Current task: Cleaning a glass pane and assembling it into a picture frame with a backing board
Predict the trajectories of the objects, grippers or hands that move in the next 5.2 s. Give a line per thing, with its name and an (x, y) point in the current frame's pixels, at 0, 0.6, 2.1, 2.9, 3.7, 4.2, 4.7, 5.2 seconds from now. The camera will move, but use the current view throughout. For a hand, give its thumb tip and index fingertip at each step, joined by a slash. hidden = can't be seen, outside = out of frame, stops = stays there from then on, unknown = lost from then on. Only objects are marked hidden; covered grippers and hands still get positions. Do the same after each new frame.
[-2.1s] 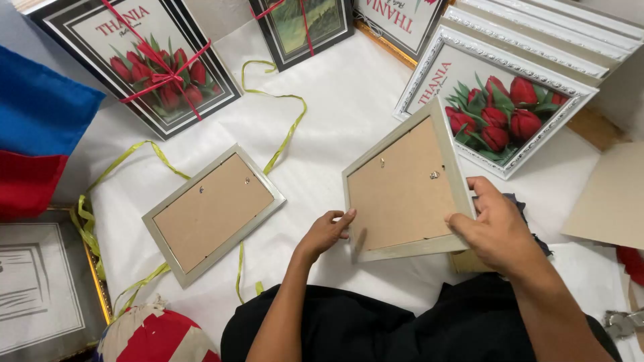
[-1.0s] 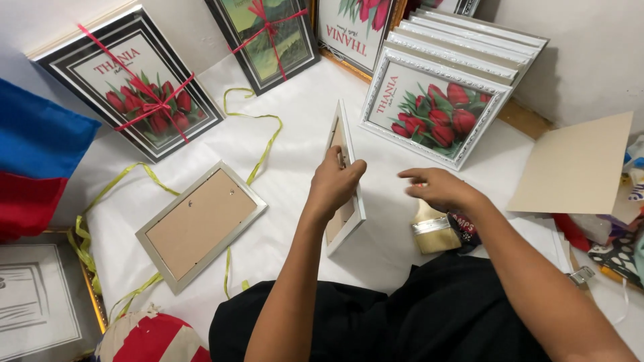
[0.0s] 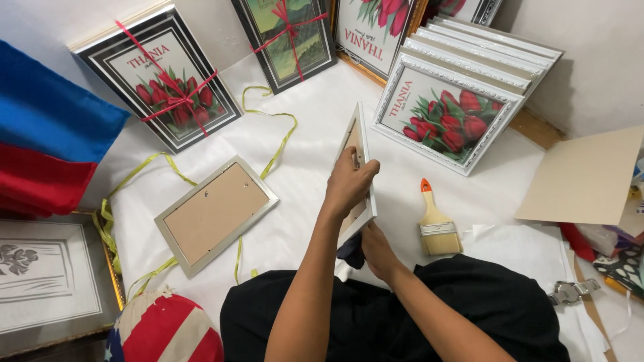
white picture frame with gray tulip print: (357, 176) (344, 168) (341, 173) (326, 176) (344, 221) stops
dark gray wiping cloth: (352, 249) (349, 251) hidden (343, 230) (404, 219) (389, 229) (312, 257) (351, 256)
left hand: (376, 169)/(353, 152) (358, 168)/(340, 150) (351, 177)/(338, 155) (330, 183)/(320, 161) (294, 235)/(294, 219) (298, 237)/(298, 221) (296, 231)/(303, 220) (296, 234)/(297, 219)
right hand: (352, 217)/(350, 215) (356, 244)/(345, 230) (350, 191)/(346, 183) (345, 215)/(341, 206) (409, 211)/(407, 203) (371, 238)/(383, 217) (314, 288)/(301, 263) (358, 281)/(345, 263)

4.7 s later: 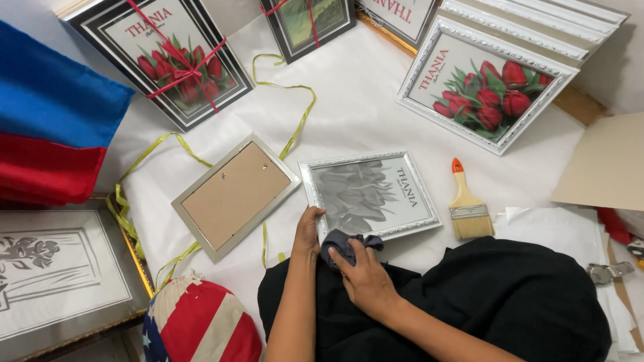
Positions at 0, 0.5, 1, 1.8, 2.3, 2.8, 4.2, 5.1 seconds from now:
dark gray wiping cloth: (348, 246) (384, 241) (429, 241) (419, 188) (398, 160) (314, 161) (368, 205) (313, 159)
left hand: (320, 213)/(326, 201) (320, 216)/(318, 199) (319, 217)/(316, 199) (321, 213)/(316, 194) (322, 213)/(318, 194) (322, 208)/(322, 192) (292, 189)/(324, 189) (301, 193)/(322, 189)
right hand: (345, 273)/(332, 249) (386, 263)/(373, 245) (427, 244)/(417, 233) (418, 179)/(422, 168) (395, 158)/(383, 146) (317, 174)/(300, 163) (364, 219)/(359, 195) (306, 177)/(303, 157)

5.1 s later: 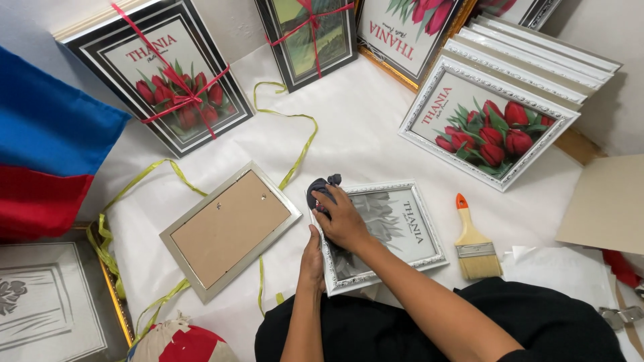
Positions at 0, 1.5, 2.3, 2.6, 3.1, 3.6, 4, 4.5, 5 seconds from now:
dark gray wiping cloth: (323, 195) (337, 293) (429, 290) (438, 270) (421, 208) (431, 260) (338, 271) (320, 201) (415, 200)
left hand: (308, 228)/(328, 224) (312, 228)/(320, 229) (311, 230)/(323, 227) (312, 229)/(325, 226) (311, 229)/(324, 227) (313, 228)/(326, 226) (304, 228)/(313, 227) (306, 225)/(328, 225) (318, 226)/(327, 224)
right hand: (315, 213)/(312, 193) (332, 321)/(327, 291) (431, 269)/(440, 264) (434, 241)/(443, 239) (414, 198)/(421, 179) (419, 271)/(428, 248) (335, 304)/(325, 274) (316, 223)/(312, 199) (403, 204)/(409, 188)

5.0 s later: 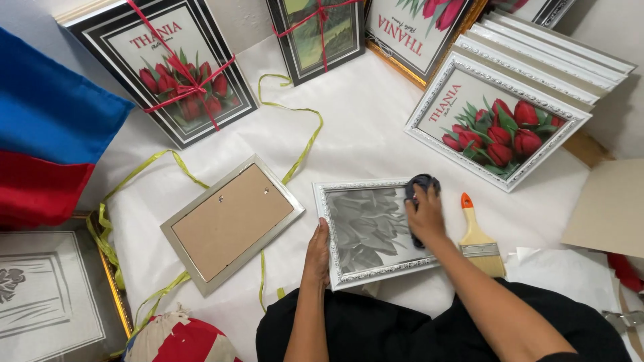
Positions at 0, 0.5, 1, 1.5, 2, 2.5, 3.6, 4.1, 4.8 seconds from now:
white picture frame with gray tulip print: (379, 231) (380, 232) (379, 235) (377, 233) (377, 232) (378, 230) (382, 232) (396, 221) (456, 198)
dark gray wiping cloth: (421, 199) (384, 252) (368, 259) (394, 244) (348, 187) (435, 242) (583, 260) stops
left hand: (321, 224)/(330, 222) (318, 223)/(325, 226) (322, 224)/(327, 222) (320, 221)/(326, 219) (318, 224)/(327, 220) (319, 223)/(327, 218) (337, 233)/(334, 220) (389, 215)/(367, 198) (437, 213)/(393, 189)
right hand: (407, 202)/(414, 186) (374, 271)/(374, 246) (357, 286)/(356, 258) (379, 261)/(386, 238) (345, 205)/(339, 181) (420, 248)/(428, 229) (440, 260)/(444, 237) (438, 274)/(432, 236) (461, 240)/(458, 244)

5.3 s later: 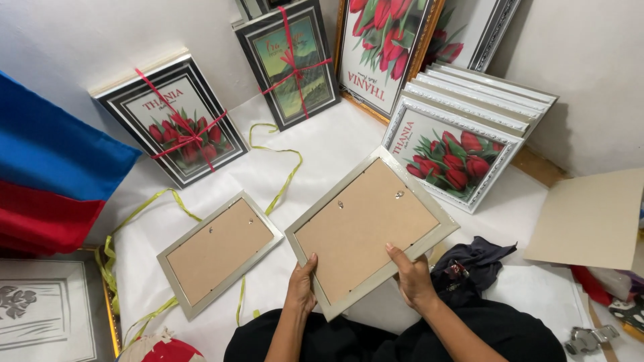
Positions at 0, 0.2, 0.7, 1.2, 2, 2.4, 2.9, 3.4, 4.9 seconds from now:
white picture frame with gray tulip print: (369, 231) (365, 231) (367, 247) (365, 245) (369, 242) (393, 243) (359, 240) (313, 245) (210, 246)
left hand: (314, 257)/(319, 253) (308, 250)/(311, 248) (293, 251)/(302, 254) (294, 254)/(299, 247) (306, 245)/(305, 246) (375, 259)/(360, 250) (385, 235)/(361, 225) (305, 240)/(307, 236) (165, 291)/(166, 288)
right hand: (391, 250)/(389, 239) (432, 235)/(413, 216) (428, 228)/(419, 234) (429, 230)/(426, 235) (430, 239)/(425, 229) (424, 248)/(416, 242) (369, 272)/(374, 238) (367, 274)/(376, 278) (269, 221)/(272, 221)

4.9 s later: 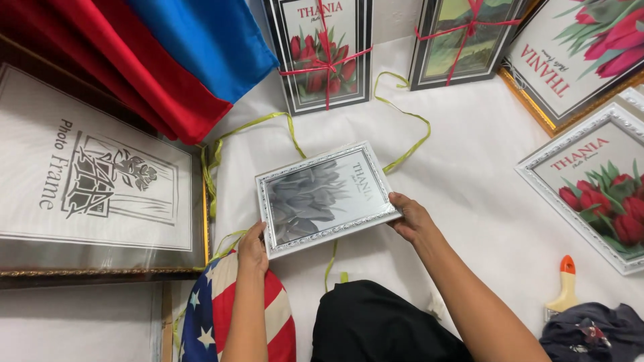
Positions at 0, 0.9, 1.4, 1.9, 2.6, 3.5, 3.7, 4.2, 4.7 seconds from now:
white picture frame with gray tulip print: (326, 198) (320, 193) (318, 193) (317, 192) (315, 193) (340, 203) stops
left hand: (263, 222)/(262, 218) (271, 229)/(259, 228) (278, 235)/(267, 234) (278, 237)/(268, 234) (277, 236)/(265, 233) (493, 307)/(480, 258) (504, 328)/(485, 261) (514, 332)/(485, 263) (513, 329)/(485, 263)
right hand: (391, 194)/(389, 193) (381, 191)/(379, 194) (377, 189)/(384, 195) (376, 191)/(384, 199) (371, 197)/(387, 193) (519, 291)/(525, 278) (521, 277)/(528, 261) outside outside

